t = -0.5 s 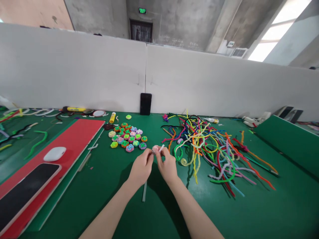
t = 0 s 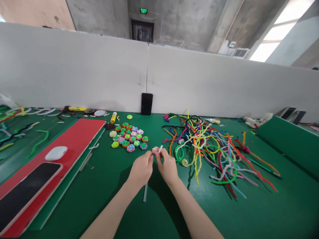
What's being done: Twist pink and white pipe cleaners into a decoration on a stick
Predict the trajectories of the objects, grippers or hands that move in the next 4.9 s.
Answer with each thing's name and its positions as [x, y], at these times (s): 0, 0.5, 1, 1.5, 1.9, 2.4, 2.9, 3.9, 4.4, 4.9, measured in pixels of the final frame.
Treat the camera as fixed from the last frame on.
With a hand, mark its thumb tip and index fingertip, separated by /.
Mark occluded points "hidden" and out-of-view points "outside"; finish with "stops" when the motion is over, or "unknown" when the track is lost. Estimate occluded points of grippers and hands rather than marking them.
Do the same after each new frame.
left hand: [153, 156]/[154, 161] [153, 155]/[153, 160] [151, 148]/[153, 159] [151, 151]/[151, 159] [152, 152]/[153, 160] [153, 154]/[153, 164] [155, 156]/[154, 163] [154, 152]/[156, 158] [153, 155]/[154, 155] [153, 156]/[153, 158]
right hand: [155, 153]/[155, 155] [155, 153]/[154, 155] [158, 151]/[156, 148] [154, 155]/[152, 152] [155, 154]/[153, 152] [156, 152]/[155, 154] [159, 151]/[157, 158] [160, 149]/[154, 148] [160, 148]/[152, 153] [158, 151]/[152, 151]

